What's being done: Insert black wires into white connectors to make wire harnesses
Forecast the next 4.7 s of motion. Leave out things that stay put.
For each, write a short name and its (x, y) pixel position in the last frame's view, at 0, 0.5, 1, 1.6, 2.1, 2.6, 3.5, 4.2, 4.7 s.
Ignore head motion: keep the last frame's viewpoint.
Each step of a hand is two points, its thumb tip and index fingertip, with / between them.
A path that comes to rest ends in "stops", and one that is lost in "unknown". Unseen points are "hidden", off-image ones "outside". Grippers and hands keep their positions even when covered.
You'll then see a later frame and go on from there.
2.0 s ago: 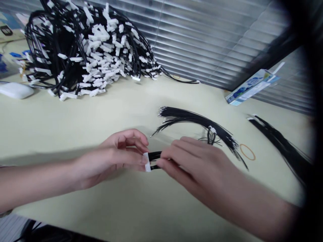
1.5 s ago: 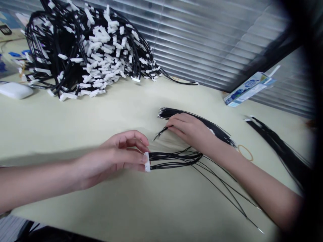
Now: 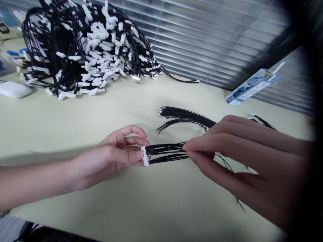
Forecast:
single black wire: (207, 153) (207, 153) (207, 153) (207, 152) (206, 150) (189, 160) hidden hidden hidden
single black wire: hidden hidden hidden hidden hidden hidden hidden (202, 128) (203, 149)
left hand: (143, 155)/(144, 140) (145, 155)/(144, 140) (144, 155)/(144, 140) (144, 155)/(144, 140) (145, 153)/(145, 139) (148, 156)/(146, 143) (147, 159)/(147, 148) (146, 153)/(147, 143) (144, 154)/(144, 142)
right hand: (194, 152)/(192, 157) (193, 154)/(193, 159) (191, 155)/(191, 157) (193, 155)/(191, 159) (192, 154)/(192, 158) (183, 162)/(171, 166) (177, 123)/(172, 122) (186, 129)/(183, 133) (193, 151)/(192, 157)

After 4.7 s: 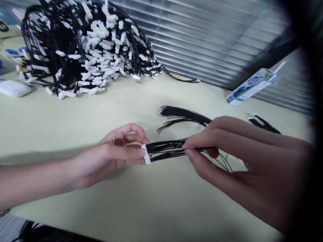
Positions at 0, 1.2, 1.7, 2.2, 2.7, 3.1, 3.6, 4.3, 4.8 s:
white connector with black wires: (148, 154) (148, 154) (148, 155) (148, 155) (148, 155) (148, 155) (149, 158) (150, 161) (150, 161)
single black wire: (204, 149) (203, 143) (202, 143) (202, 143) (203, 144) (201, 145) (186, 157) (181, 162) (181, 163)
left hand: (144, 153)/(145, 141) (145, 152)/(146, 141) (145, 154)/(146, 142) (145, 154)/(146, 142) (145, 154)/(146, 142) (145, 154)/(145, 141) (147, 158)/(146, 144) stops
right hand: (193, 150)/(192, 156) (190, 142)/(184, 148) (191, 143)/(187, 150) (190, 143)/(188, 150) (190, 145)/(187, 151) (189, 147)/(186, 153) (177, 160)/(175, 166) (168, 160)/(164, 168) (181, 168)/(171, 178)

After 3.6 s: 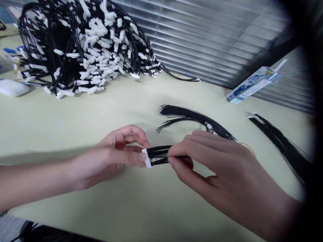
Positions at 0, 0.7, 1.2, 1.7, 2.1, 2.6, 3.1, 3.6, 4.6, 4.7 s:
white connector with black wires: (148, 158) (149, 161) (149, 161) (148, 164) (149, 166) (149, 161) (149, 164) (149, 163) stops
single black wire: (186, 157) (180, 162) (181, 163) (178, 170) (178, 172) (171, 168) hidden hidden hidden hidden
single black wire: hidden hidden hidden hidden hidden hidden hidden hidden (173, 159) (165, 165)
left hand: (146, 158)/(146, 144) (147, 162)/(147, 147) (147, 160)/(146, 145) (145, 165)/(145, 146) (146, 168)/(146, 146) (147, 163)/(144, 148) stops
right hand: (176, 160)/(174, 166) (167, 160)/(163, 168) (181, 168)/(171, 178) (176, 175)/(166, 179) (174, 174)/(166, 180) (174, 177)/(160, 175) (171, 126)/(164, 121) (170, 128)/(168, 130) (193, 175)/(167, 169) (192, 189)/(182, 197)

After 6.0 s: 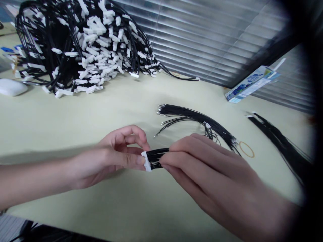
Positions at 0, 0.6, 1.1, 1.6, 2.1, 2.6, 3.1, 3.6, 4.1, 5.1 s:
single black wire: hidden hidden hidden hidden (189, 119) (174, 163) (170, 166) (163, 165) hidden hidden
right hand: (181, 171)/(174, 183) (178, 170)/(165, 173) (177, 170)/(161, 170) (174, 123)/(166, 118) (179, 117)/(174, 117) (187, 171)/(162, 170) (180, 168)/(163, 173) (173, 169)/(162, 174) (168, 130)/(160, 127) (177, 168)/(172, 176)

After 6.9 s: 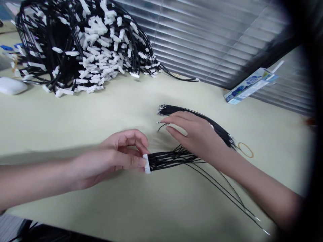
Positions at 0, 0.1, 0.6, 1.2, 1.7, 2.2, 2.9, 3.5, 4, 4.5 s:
single black wire: hidden hidden hidden (182, 129) (161, 162) (159, 163) (162, 162) (161, 161) (158, 160) (163, 162)
left hand: (147, 163)/(146, 150) (147, 164)/(147, 150) (148, 162)/(147, 149) (144, 160)/(146, 147) (143, 158)/(146, 144) stops
right hand: (170, 128)/(162, 123) (168, 129)/(161, 124) (172, 132)/(164, 135) (173, 130)/(171, 132) (174, 169)/(160, 168) (174, 166)/(159, 168) (176, 169)/(166, 178) (171, 171)/(168, 181) (170, 169)/(159, 172) (186, 178)/(179, 187)

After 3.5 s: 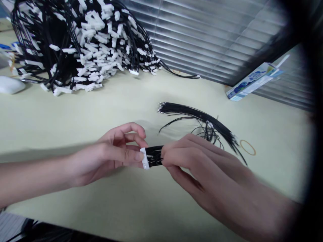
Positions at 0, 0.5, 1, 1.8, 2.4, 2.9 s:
right hand: (171, 169)/(167, 179) (169, 167)/(158, 171) (186, 177)/(178, 186) (182, 164)/(167, 171) (182, 172)/(165, 175) (182, 166)/(165, 170)

